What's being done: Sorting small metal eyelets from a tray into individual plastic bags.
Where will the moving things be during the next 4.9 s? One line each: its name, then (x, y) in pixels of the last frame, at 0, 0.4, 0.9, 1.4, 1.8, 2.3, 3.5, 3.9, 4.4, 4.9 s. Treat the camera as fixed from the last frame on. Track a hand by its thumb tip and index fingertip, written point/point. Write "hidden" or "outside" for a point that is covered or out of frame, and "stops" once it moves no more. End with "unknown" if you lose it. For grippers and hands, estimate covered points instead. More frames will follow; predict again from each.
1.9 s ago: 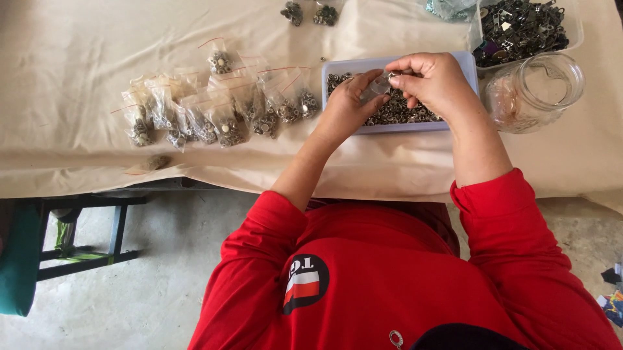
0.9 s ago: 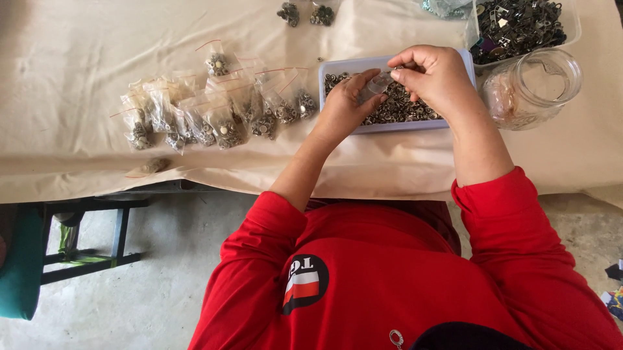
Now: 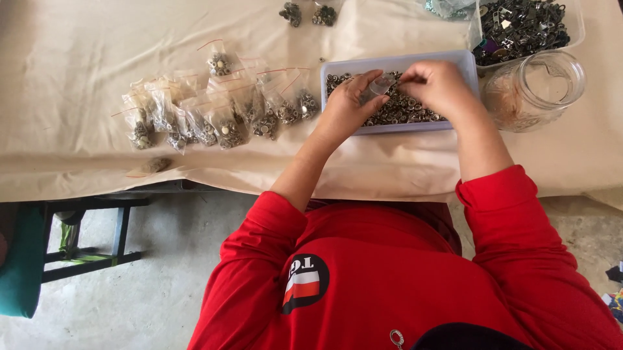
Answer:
right hand: (400, 89)/(399, 87) (406, 71)/(407, 65) (393, 80)/(389, 76) (386, 76)/(387, 74) (388, 74)/(390, 73) (389, 69)/(387, 68) (401, 77)/(391, 74) (383, 111)/(384, 102) (402, 87)/(402, 81) (403, 79)/(397, 71)

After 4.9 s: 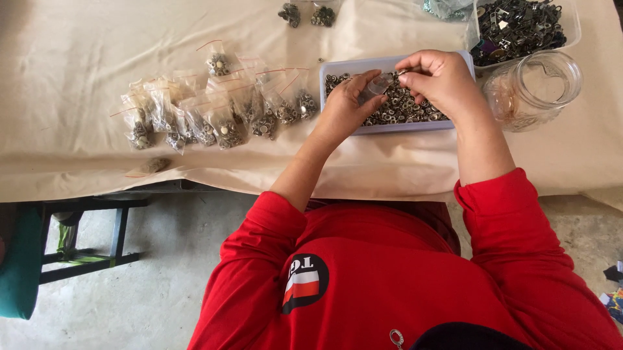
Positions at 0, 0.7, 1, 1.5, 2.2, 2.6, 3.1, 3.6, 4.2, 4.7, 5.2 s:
right hand: (402, 78)/(396, 71) (385, 82)/(385, 75) (386, 78)/(386, 74) (392, 75)/(384, 69) (387, 72)/(390, 73) (399, 76)/(398, 78) (398, 105)/(397, 102) (399, 71)/(400, 63) (387, 73)/(386, 67) (389, 71)/(388, 67) (388, 79)/(387, 73)

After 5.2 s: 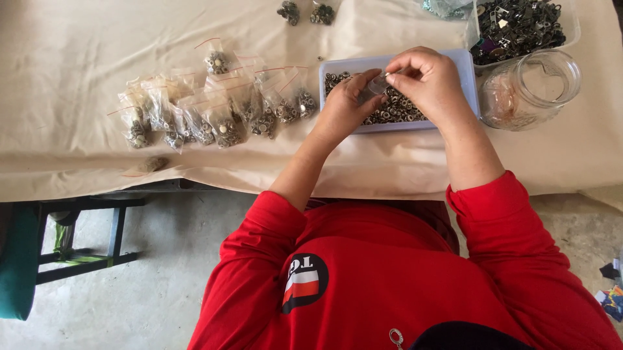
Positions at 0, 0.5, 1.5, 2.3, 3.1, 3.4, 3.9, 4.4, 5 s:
left hand: (384, 99)/(381, 72) (384, 99)/(380, 71) (384, 99)/(380, 72) (384, 99)/(381, 71) (383, 99)/(381, 72) (384, 99)/(381, 72) (384, 100)/(380, 72) (384, 97)/(382, 70) (385, 101)/(394, 91)
right hand: (389, 78)/(388, 72) (427, 106)/(431, 95) (396, 75)/(391, 72) (413, 67)/(409, 64) (407, 72)/(403, 70) (397, 73)/(394, 70) (392, 72)/(389, 69) (398, 95)/(382, 84) (392, 79)/(402, 43)

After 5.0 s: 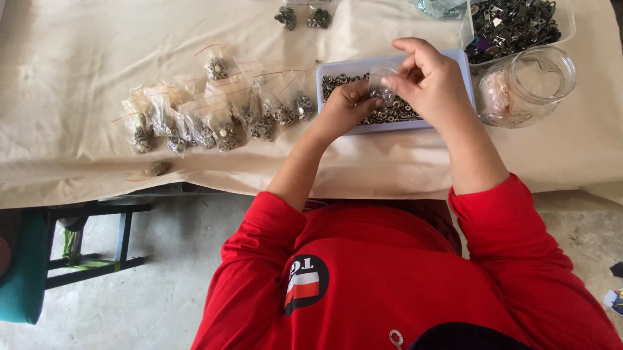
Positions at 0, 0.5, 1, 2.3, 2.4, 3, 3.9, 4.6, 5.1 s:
small clear zip bag of eyelets: (381, 89) (325, 71) (188, 67) (201, 76) stops
small clear zip bag: hidden hidden hidden (536, 79) (541, 76) (396, 143) (382, 160) (372, 185) (365, 175)
left hand: (381, 102)/(389, 92) (324, 64)/(334, 69) (179, 59)/(187, 53) (313, 105)/(307, 75) (328, 112)/(328, 84) (392, 133)/(403, 121) (381, 162)/(386, 153) (377, 196)/(380, 194) (368, 191)/(384, 173)
right hand: (385, 80)/(394, 45) (405, 100)/(405, 81) (462, 148)/(459, 135) (544, 65)/(549, 62) (550, 61)/(553, 59) (398, 129)/(398, 130) (393, 159)/(391, 159) (377, 201)/(368, 198) (390, 166)/(378, 163)

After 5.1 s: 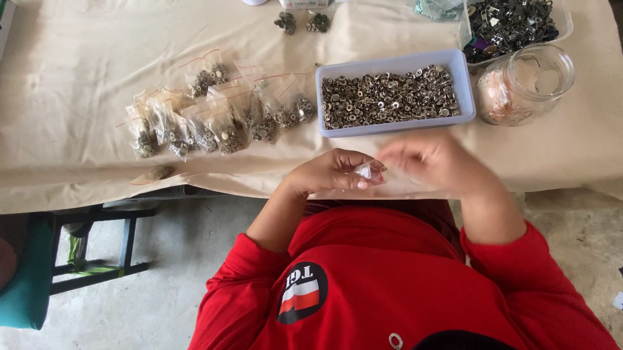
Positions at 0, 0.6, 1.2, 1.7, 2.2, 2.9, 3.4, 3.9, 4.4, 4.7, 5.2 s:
small clear zip bag: (364, 173) (348, 143) (362, 82) (364, 88) stops
left hand: (368, 189)/(383, 171) (358, 156)/(372, 128) (373, 93)/(364, 64) (374, 100)/(366, 70) (375, 102)/(369, 73) stops
right hand: (388, 163)/(376, 160) (345, 124)/(345, 113) (394, 113)/(382, 99) (395, 87)/(395, 81) (400, 78)/(396, 76) (387, 76)/(376, 72) (383, 79)/(376, 74) (383, 68)/(376, 66) (381, 73)/(376, 69) (383, 75)/(375, 75) (384, 75)/(374, 75)

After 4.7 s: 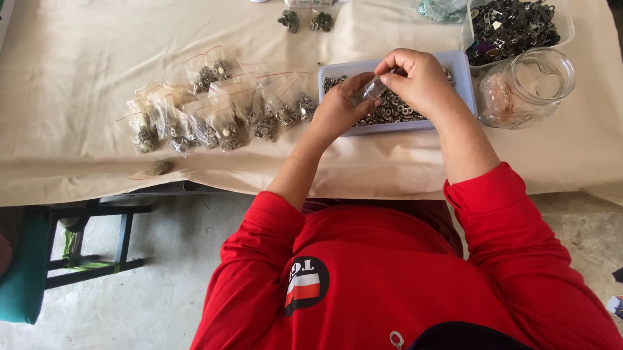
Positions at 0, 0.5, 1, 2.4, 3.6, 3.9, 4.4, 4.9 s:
right hand: (387, 77)/(379, 76) (388, 77)/(378, 76) (412, 34)/(375, 36) (389, 75)/(391, 70) (385, 80)/(385, 75) (386, 78)/(386, 75) (388, 74)/(386, 72) (380, 84)/(376, 71)

